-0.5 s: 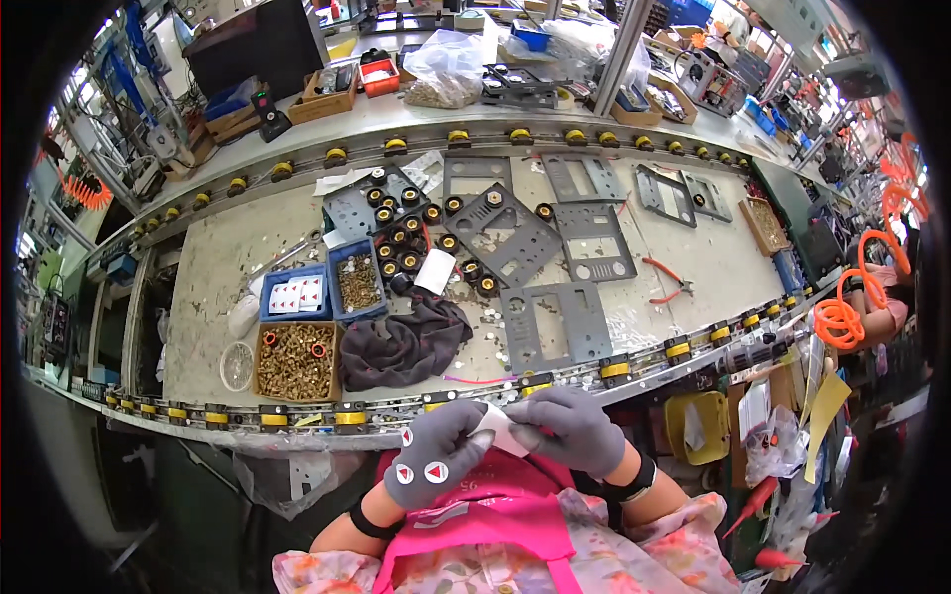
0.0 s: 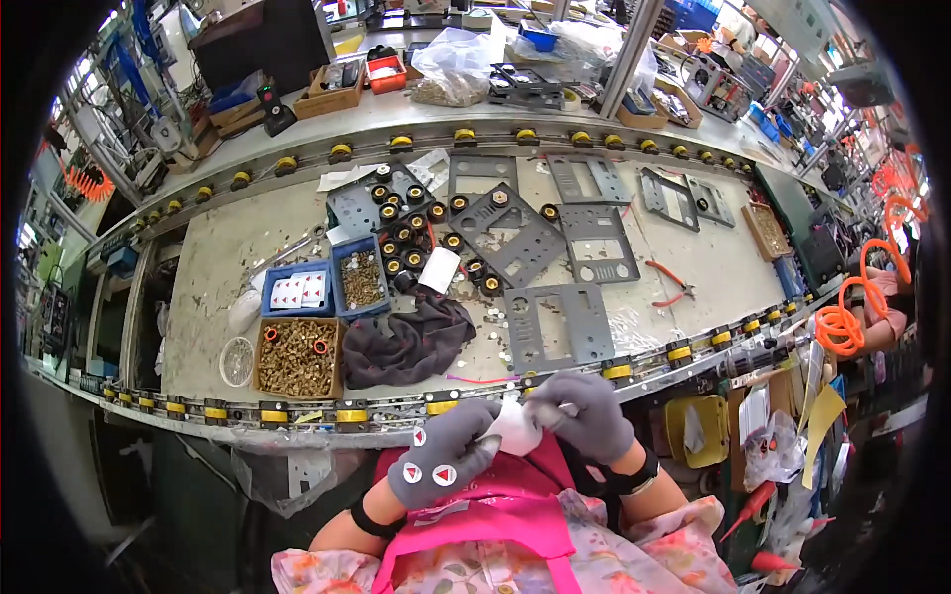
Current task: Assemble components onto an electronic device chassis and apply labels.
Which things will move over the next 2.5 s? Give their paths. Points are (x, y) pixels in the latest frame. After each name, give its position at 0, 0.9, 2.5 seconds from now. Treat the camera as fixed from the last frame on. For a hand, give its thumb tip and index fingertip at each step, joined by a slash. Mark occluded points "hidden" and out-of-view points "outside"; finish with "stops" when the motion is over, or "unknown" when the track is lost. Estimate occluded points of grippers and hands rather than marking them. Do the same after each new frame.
yellow-backed sheet of silver labels: (822, 417) (834, 409) (680, 386)
left hand: (492, 442)/(491, 426) (273, 262)/(278, 258) (575, 366)/(574, 329)
right hand: (536, 412)/(532, 399) (811, 453)/(822, 444) (638, 441)/(644, 435)

